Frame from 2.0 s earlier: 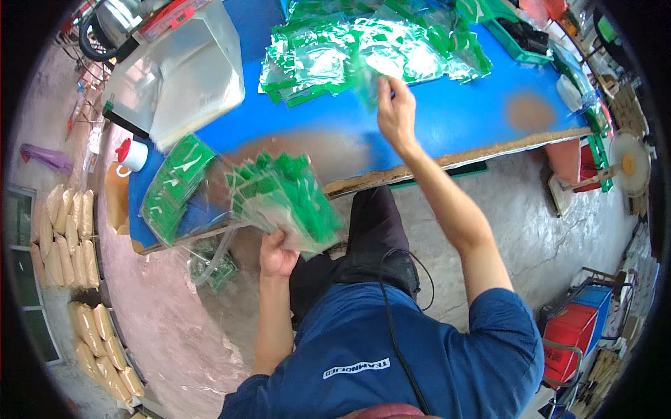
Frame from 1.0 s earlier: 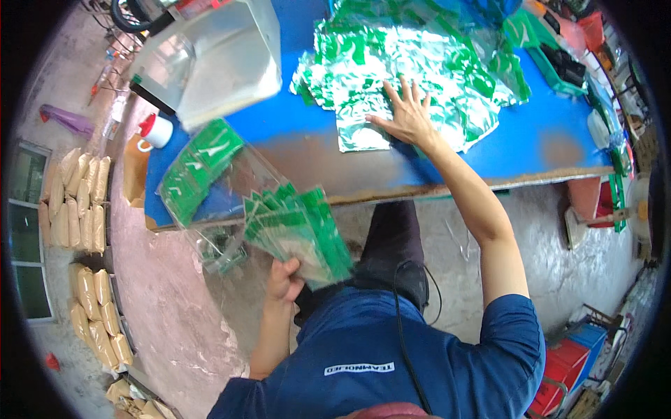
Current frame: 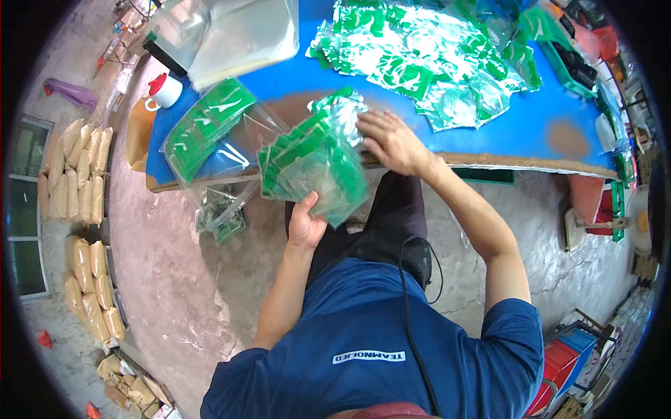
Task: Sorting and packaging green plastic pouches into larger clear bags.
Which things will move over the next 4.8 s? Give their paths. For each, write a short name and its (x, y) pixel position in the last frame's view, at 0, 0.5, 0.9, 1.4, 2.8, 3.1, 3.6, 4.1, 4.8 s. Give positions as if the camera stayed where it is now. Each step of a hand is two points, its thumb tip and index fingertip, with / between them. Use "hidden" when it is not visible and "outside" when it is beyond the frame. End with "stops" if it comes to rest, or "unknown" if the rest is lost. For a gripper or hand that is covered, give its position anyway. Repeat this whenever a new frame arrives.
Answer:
stack of green-topped pouches: (312, 170) (301, 181) (302, 172) (333, 96) (350, 101) (362, 90) (350, 114) (332, 164) (270, 181)
small bunch of green-topped pouches: (341, 110) (358, 125) (361, 129) hidden hidden hidden hidden hidden hidden
left hand: (314, 194)/(316, 177) (299, 211)/(299, 185) (293, 209)/(297, 177) (342, 138)/(328, 96) (358, 124)/(334, 89) (361, 127)/(350, 98) (349, 137)/(332, 99) (286, 155)/(282, 125) (231, 138)/(226, 133)
right hand: (365, 143)/(359, 129) (372, 168)/(369, 131) (377, 141)/(372, 144) (349, 134)/(364, 75) (349, 129)/(359, 90) (360, 112)/(358, 92) (361, 143)/(365, 72) (335, 180)/(331, 138) (262, 160)/(263, 158)

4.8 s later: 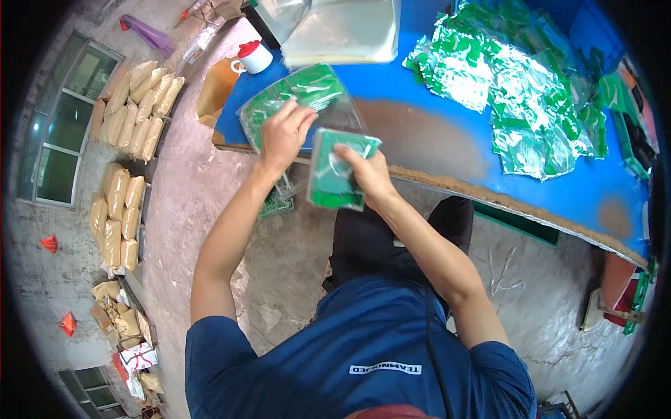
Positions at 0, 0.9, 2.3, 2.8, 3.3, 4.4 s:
large clear bag of green pouches: (296, 107) (331, 128) (394, 109) (391, 116) (407, 122) (375, 120)
left hand: (315, 118)/(312, 111) (408, 88)/(398, 88) (390, 113)/(370, 90) (385, 120)/(362, 92) (402, 91)/(399, 68) (413, 96)/(390, 54)
right hand: (341, 147)/(340, 146) (402, 102)/(372, 100) (421, 85)/(404, 89) (409, 98)/(416, 119) (453, 87)/(452, 101) (392, 154)/(385, 160)

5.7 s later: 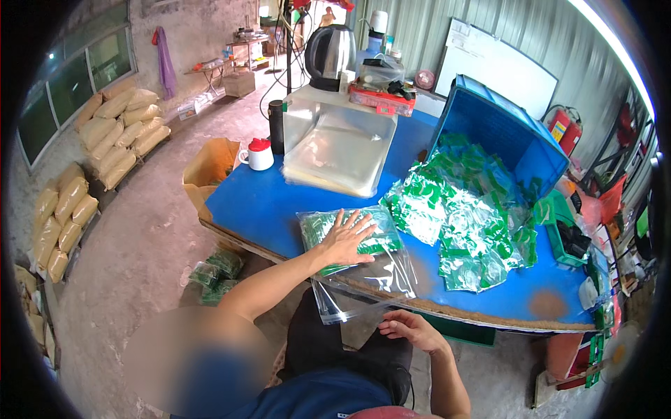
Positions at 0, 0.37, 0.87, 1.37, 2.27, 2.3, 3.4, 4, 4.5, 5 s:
large clear bag of green pouches: (354, 246) (335, 234) (306, 231) (296, 221) stops
stack of green-topped pouches: hidden hidden hidden hidden (469, 250) (464, 252) (382, 289) (381, 289) (364, 277) (362, 292)
heap of loose green pouches: (467, 209) (467, 209) (458, 225) (465, 226) (461, 221) stops
green-topped clear pouch: hidden hidden hidden hidden hidden hidden (454, 262) (508, 131) hidden hidden
left hand: (372, 259)/(374, 223) (344, 249)/(352, 215) (304, 246)/(315, 211) (338, 266)/(356, 235) (407, 322)/(409, 318) (408, 316)/(409, 313) (385, 307)/(385, 298) (383, 309)/(383, 298) (358, 290)/(364, 289) (361, 303)/(364, 297)
right hand: (391, 321)/(384, 316) (431, 273)/(427, 267) (440, 260)/(460, 247) (457, 249)/(473, 244) (478, 252)/(475, 253) (474, 257)/(470, 257) (459, 258)/(462, 260) (528, 142)/(517, 135) (371, 308)/(373, 296) (397, 294)/(415, 270)

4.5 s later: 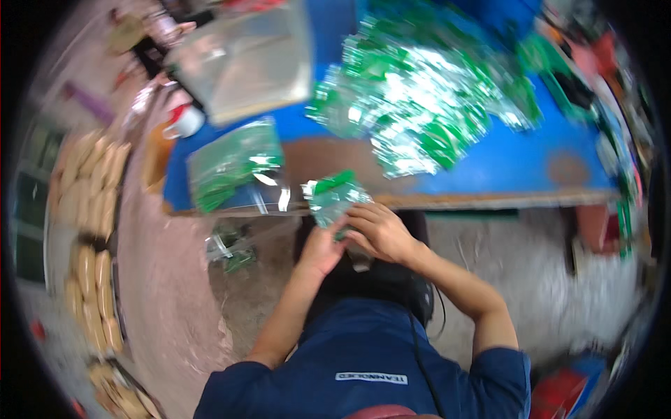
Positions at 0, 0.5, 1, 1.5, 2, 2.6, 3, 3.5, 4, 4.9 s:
stack of green-topped pouches: (338, 199) (344, 214) (344, 209) (335, 203) (336, 208) (349, 201) (365, 202) (363, 217) (363, 218) (348, 209)
green-topped clear pouch: hidden (456, 149) (456, 149) (456, 149) (456, 149) (450, 145) (434, 164) (371, 233) hidden hidden
green-topped clear pouch: hidden hidden hidden hidden (366, 185) (383, 181) hidden hidden hidden hidden
left hand: (338, 215)/(346, 209) (346, 228)/(349, 218) (339, 225)/(346, 216) (337, 223)/(338, 213) (342, 223)/(345, 212) (354, 211)/(359, 200) (374, 216)/(373, 204) (337, 217)/(359, 214) (365, 240)/(367, 221) (359, 226)/(360, 209)
right hand: (353, 235)/(353, 219) (384, 205)/(396, 171) (375, 232)/(363, 221) (373, 221)/(367, 199) (380, 212)/(380, 179) (442, 150)/(446, 146) (458, 156)/(450, 152) (381, 212)/(381, 200) (424, 141)/(434, 128) (399, 209)/(391, 208)

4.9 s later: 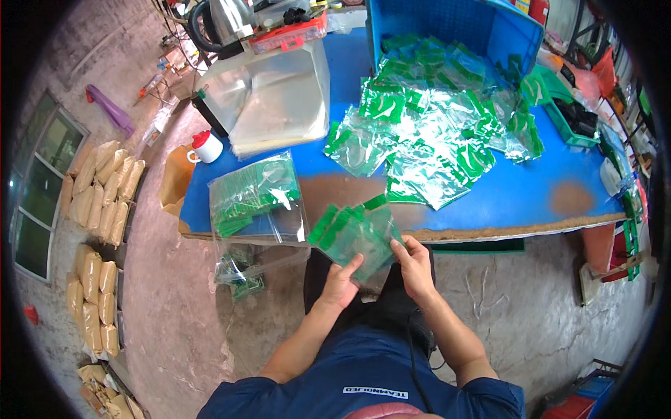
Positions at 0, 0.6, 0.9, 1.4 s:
green-topped clear pouch: hidden hidden (402, 183) (383, 206)
left hand: (361, 255)/(363, 239) (349, 256)/(351, 243) (342, 256)/(344, 242) (350, 260)/(352, 244)
right hand: (399, 239)/(392, 238) (394, 239)/(396, 219) (393, 200)/(400, 180) (394, 231)/(396, 214)

